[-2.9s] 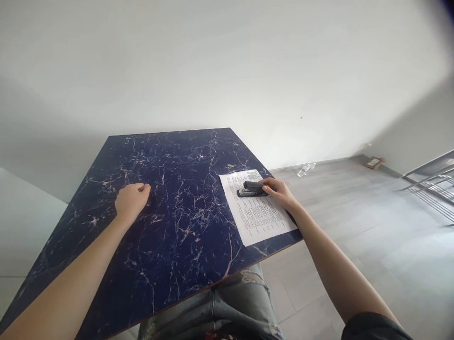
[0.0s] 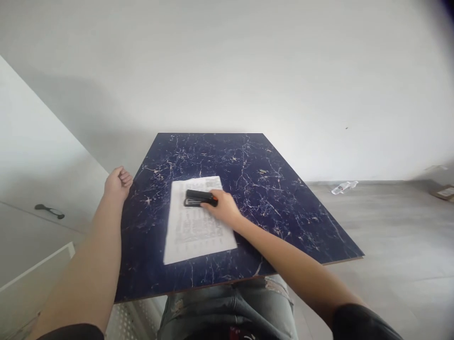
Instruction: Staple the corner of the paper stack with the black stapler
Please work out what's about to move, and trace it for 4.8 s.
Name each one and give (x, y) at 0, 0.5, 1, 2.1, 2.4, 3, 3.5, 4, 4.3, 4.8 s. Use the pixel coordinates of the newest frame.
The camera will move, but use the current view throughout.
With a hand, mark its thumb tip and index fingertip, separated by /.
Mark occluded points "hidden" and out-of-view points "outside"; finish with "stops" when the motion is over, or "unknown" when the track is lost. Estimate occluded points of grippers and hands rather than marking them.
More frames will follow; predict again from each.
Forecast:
black stapler with orange button: (201, 198) (165, 200) (165, 200) (166, 200) (166, 201) (228, 196) (227, 196) (223, 189) (223, 189) (228, 192)
stack of printed paper: (199, 217) (160, 219) (160, 219) (160, 219) (161, 220) (226, 212) stops
right hand: (205, 204)/(209, 202) (186, 194)/(186, 187) (257, 172)/(254, 171) (163, 188)/(159, 190) (175, 209)/(168, 199) (233, 203)/(227, 191) (237, 193)/(229, 187) (232, 198)/(219, 195) (232, 197)/(220, 193) (232, 197)/(229, 189)

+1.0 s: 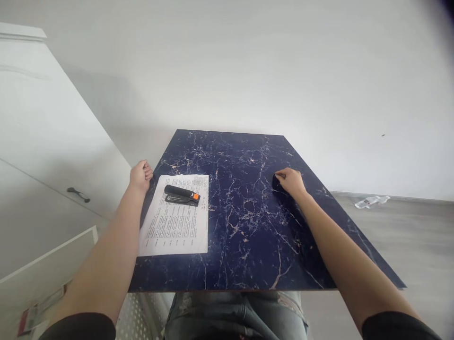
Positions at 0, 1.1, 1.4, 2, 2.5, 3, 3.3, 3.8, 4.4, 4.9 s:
black stapler with orange button: (182, 195) (182, 196) (182, 196) (244, 198) (243, 198) (239, 190) (240, 191) (244, 194) (242, 193) (245, 195)
stack of printed paper: (177, 213) (177, 213) (177, 216) (242, 215) stops
small strip of staples: hidden (182, 168) (182, 168) (182, 168) (182, 168) (182, 168) (182, 168) (182, 168) (182, 168) (195, 173)
small strip of staples: hidden hidden hidden hidden hidden hidden hidden (215, 175) (262, 174) (285, 174)
right hand: (277, 177)/(273, 175) (182, 184)/(177, 185) (190, 205)/(184, 195) (251, 207)/(244, 193) (256, 196)/(247, 189) (251, 202)/(238, 196) (251, 200)/(239, 195) (249, 200)/(246, 191) (245, 202)/(235, 199) (285, 170)/(287, 173)

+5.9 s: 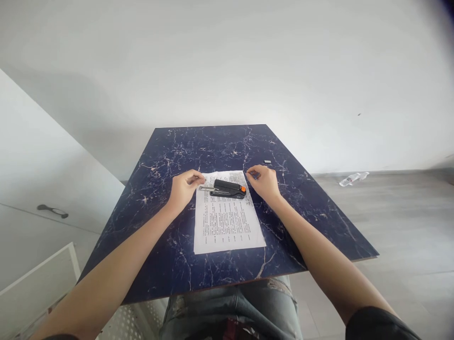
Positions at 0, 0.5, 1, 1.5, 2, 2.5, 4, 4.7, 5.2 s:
black stapler with orange button: (228, 189) (228, 189) (228, 189) (228, 189) (226, 189) (226, 189) (257, 180) (254, 180) (253, 180)
small strip of staples: (204, 180) (209, 187) (210, 189) (209, 188) hidden hidden hidden hidden hidden
left hand: (205, 180)/(205, 180) (209, 187)/(209, 186) (210, 191)/(210, 187) (210, 191)/(210, 187) (202, 190)/(207, 184) (211, 188)/(215, 183) (200, 182)/(205, 179) (203, 183)/(209, 180) (204, 183)/(209, 180)
right hand: (250, 174)/(246, 174) (250, 176)/(246, 176) (249, 178)/(246, 177) (249, 178)/(246, 178) (230, 197)/(224, 186) (230, 196)/(225, 186) (259, 184)/(254, 179) (255, 184)/(248, 179) (253, 170)/(248, 174)

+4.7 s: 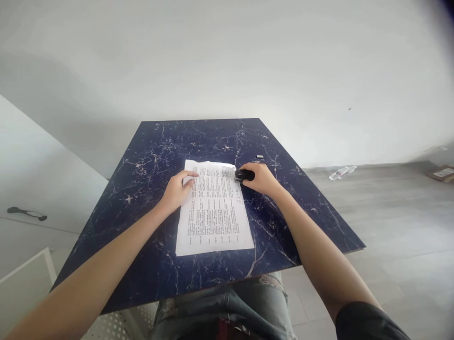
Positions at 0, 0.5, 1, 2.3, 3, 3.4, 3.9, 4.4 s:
black stapler with orange button: (245, 176) (244, 176) (241, 177) (241, 177) (227, 180) (205, 203) (247, 206) (277, 201)
stack of printed paper: (213, 206) (213, 207) (213, 206) (213, 207) (219, 211) (218, 215) (257, 217) (286, 211)
left hand: (192, 180)/(198, 176) (193, 180)/(198, 176) (192, 180)/(198, 176) (192, 180)/(197, 177) (196, 189)/(197, 183) (187, 180)/(188, 178) stops
right hand: (246, 180)/(239, 175) (244, 165)/(239, 169) (238, 167)/(241, 178) (237, 171)/(238, 175) (230, 183)/(227, 178) (206, 207)/(204, 200) (247, 210)/(243, 204) (277, 206)/(272, 195)

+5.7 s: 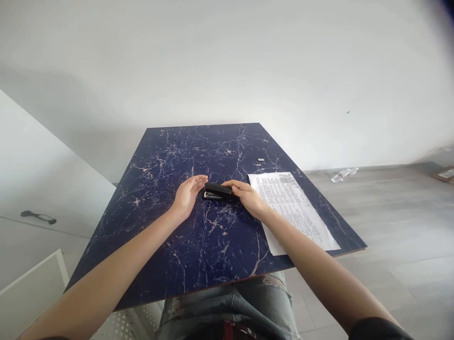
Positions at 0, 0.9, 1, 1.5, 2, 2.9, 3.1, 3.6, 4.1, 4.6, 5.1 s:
black stapler with orange button: (220, 192) (220, 191) (220, 191) (218, 192) (214, 190) (282, 195) (291, 196) (266, 204) (250, 206) stops
left hand: (197, 176)/(205, 177) (198, 177)/(205, 178) (198, 177)/(205, 178) (200, 178)/(204, 177) (198, 177)/(204, 175) (235, 162)/(235, 158) (251, 162)/(250, 159) (247, 189)/(246, 187) (230, 206)/(232, 205) stops
right hand: (231, 187)/(221, 187) (231, 186)/(222, 187) (231, 187)/(222, 186) (223, 197)/(217, 187) (221, 202)/(209, 199) (284, 200)/(282, 191) (292, 202)/(291, 192) (270, 211)/(267, 199) (253, 213)/(249, 202) stops

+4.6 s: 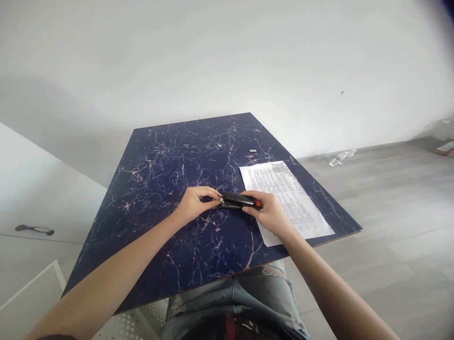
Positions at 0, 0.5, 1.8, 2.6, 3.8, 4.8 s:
black stapler with orange button: (242, 201) (243, 202) (243, 202) (236, 211) (218, 202) (153, 218)
stack of printed paper: (282, 200) (282, 200) (282, 200) (282, 200) (224, 218) (159, 236)
left hand: (221, 202)/(223, 201) (220, 204)/(222, 203) (222, 204)/(224, 205) (224, 215)/(231, 209) (117, 177)/(120, 185) (118, 178)/(124, 191)
right hand: (245, 207)/(240, 197) (246, 207)/(241, 196) (246, 208)/(241, 198) (242, 216)/(234, 206) (217, 215)/(210, 200) (251, 155)/(247, 152)

